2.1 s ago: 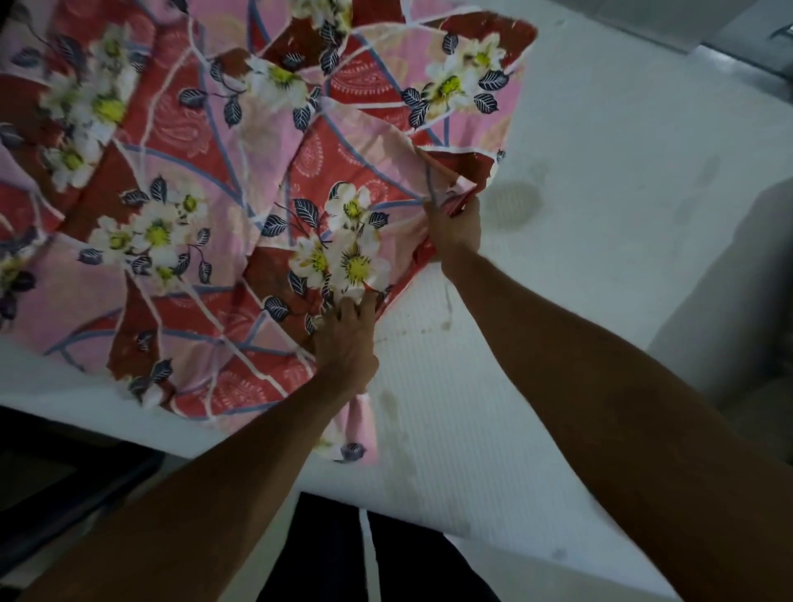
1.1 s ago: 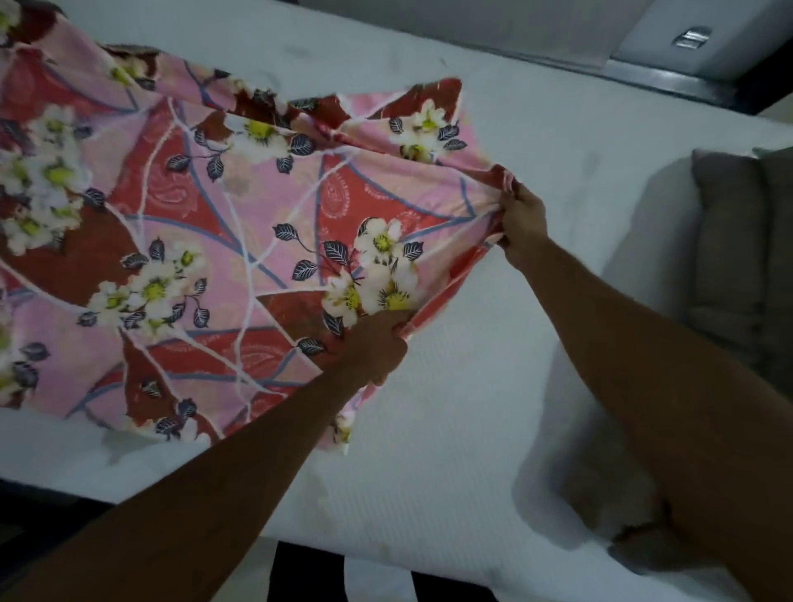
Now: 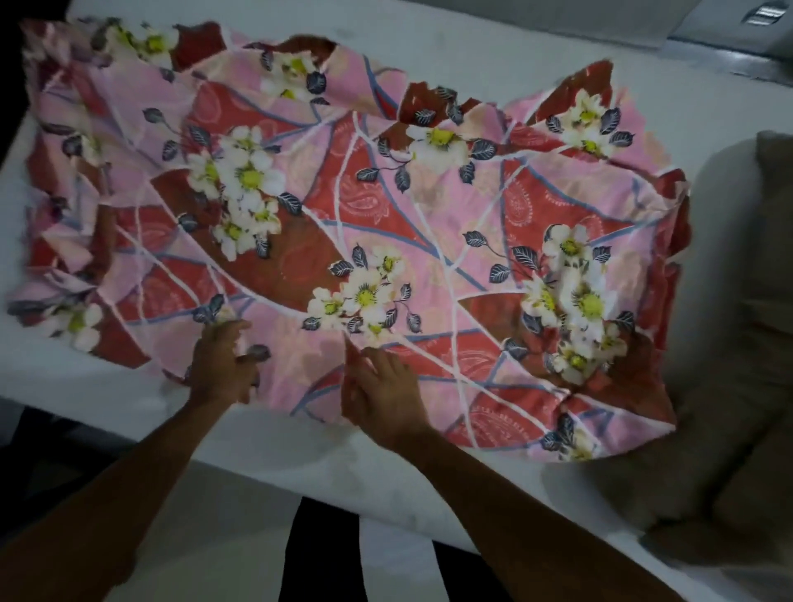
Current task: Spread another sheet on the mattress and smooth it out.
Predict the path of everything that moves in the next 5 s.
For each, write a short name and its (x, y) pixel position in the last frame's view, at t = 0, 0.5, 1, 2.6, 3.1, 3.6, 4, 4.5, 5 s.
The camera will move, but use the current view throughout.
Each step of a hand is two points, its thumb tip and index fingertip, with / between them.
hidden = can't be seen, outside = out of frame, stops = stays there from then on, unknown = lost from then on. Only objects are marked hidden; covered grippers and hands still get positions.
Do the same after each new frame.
pink and red floral bedsheet: (347, 236) (264, 232) (222, 231) (259, 325) (322, 297) (359, 281) (453, 290) (467, 284) (487, 281)
left hand: (244, 365)/(246, 334) (26, 364)/(62, 306) (58, 302)/(75, 268) (132, 540)/(148, 526) (324, 473)/(333, 413) (509, 384)/(505, 385) (782, 366)/(764, 364) (502, 144)/(513, 135) (564, 123)/(555, 106)
right hand: (357, 391)/(352, 366) (120, 394)/(119, 344) (78, 359)/(82, 305) (183, 512)/(185, 495) (542, 427)/(541, 436) (731, 229)/(668, 238) outside (617, 140)/(621, 108) (588, 104)/(598, 90)

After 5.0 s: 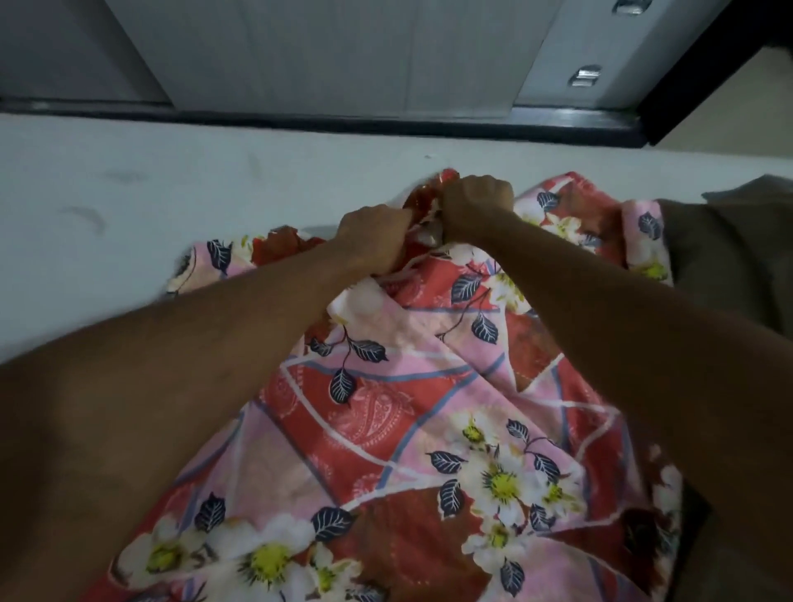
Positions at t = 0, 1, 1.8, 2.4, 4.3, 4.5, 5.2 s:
pink and red floral bedsheet: (396, 428) (416, 376) (319, 352) (279, 445) outside outside outside
right hand: (444, 210)/(451, 192) (625, 297)/(675, 299) (516, 145)/(556, 139) (404, 512)/(457, 470) outside outside outside

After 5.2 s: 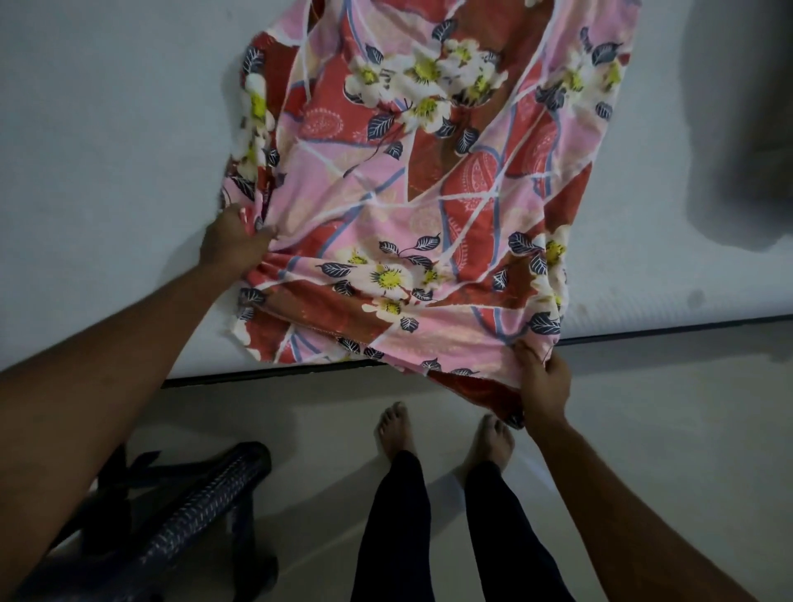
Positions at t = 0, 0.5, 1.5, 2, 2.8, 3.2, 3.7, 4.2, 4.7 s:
pink and red floral bedsheet: (428, 155) (480, 137) (530, 163) (537, 165) (573, 134) (558, 118) (515, 86) (501, 60) (515, 13)
left hand: (265, 222)/(245, 218) (290, 276)/(286, 291) (402, 322)/(386, 332) (464, 320)/(459, 324) (541, 267)/(530, 247) (515, 200)/(507, 180) (473, 24)/(474, 3) outside outside
right hand: (520, 348)/(516, 354) (673, 345)/(659, 348) (449, 300)/(435, 287) (448, 278)/(449, 289) outside (679, 182)/(673, 172) outside outside outside

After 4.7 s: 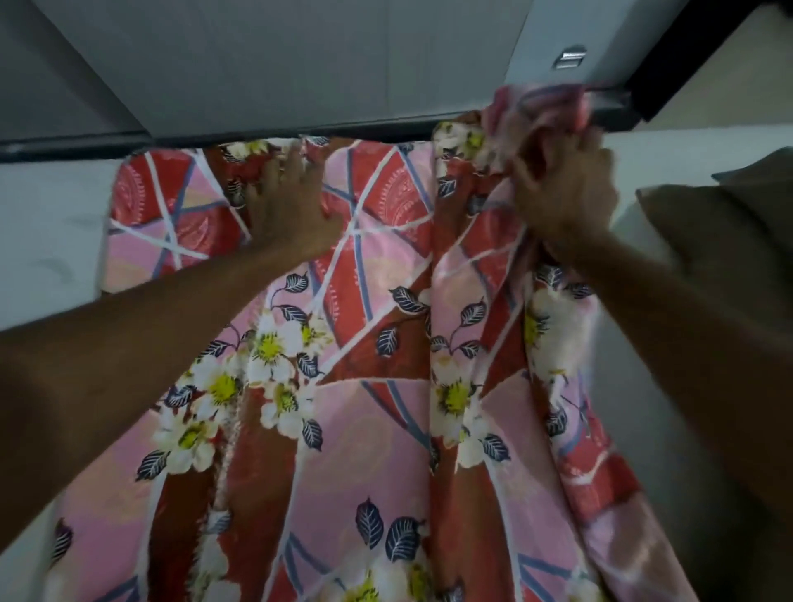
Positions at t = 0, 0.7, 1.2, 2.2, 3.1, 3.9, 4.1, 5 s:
pink and red floral bedsheet: (359, 397) (409, 418) (383, 518) outside outside outside outside outside
left hand: (342, 212)/(320, 156) (454, 268)/(458, 224) outside/(525, 577) outside outside outside outside outside
right hand: (510, 158)/(547, 140) (580, 245)/(621, 157) outside outside outside outside outside/(80, 590) outside

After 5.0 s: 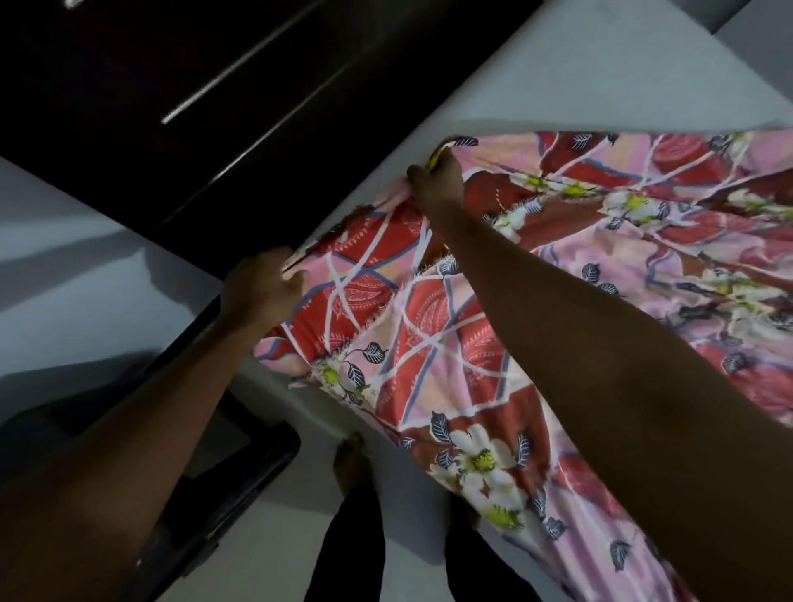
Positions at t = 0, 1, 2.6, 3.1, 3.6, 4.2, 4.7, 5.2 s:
pink and red floral bedsheet: (545, 323) (606, 297) (638, 275) (587, 214) (585, 185) (561, 174) (579, 157) (566, 163)
left hand: (303, 275)/(293, 270) (571, 150)/(562, 145) (727, 127)/(694, 148) outside/(627, 16) (606, 2)/(594, 11) outside outside unknown
right hand: (414, 175)/(422, 167) (645, 183)/(664, 146) unknown

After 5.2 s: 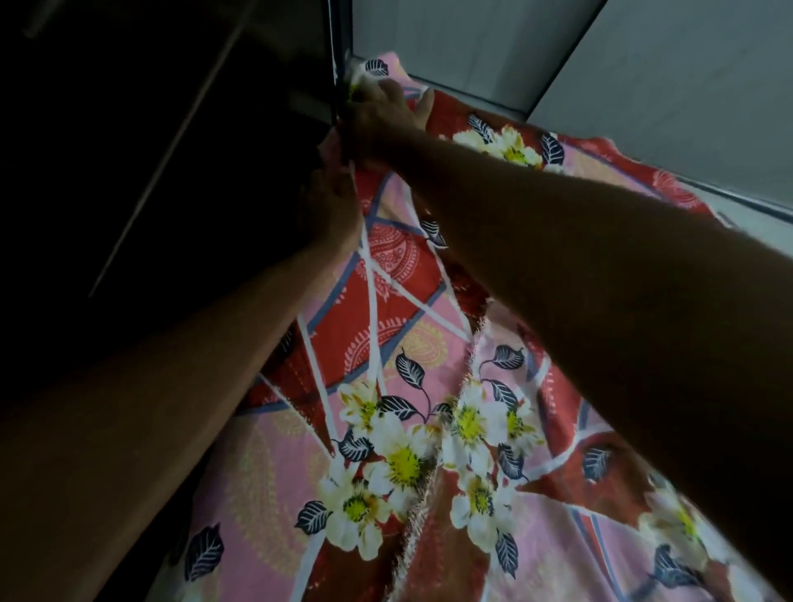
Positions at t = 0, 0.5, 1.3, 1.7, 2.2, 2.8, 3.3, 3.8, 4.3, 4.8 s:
pink and red floral bedsheet: (457, 406) (443, 404) (462, 351) (461, 352) (458, 361) (493, 408) (467, 503) outside outside outside

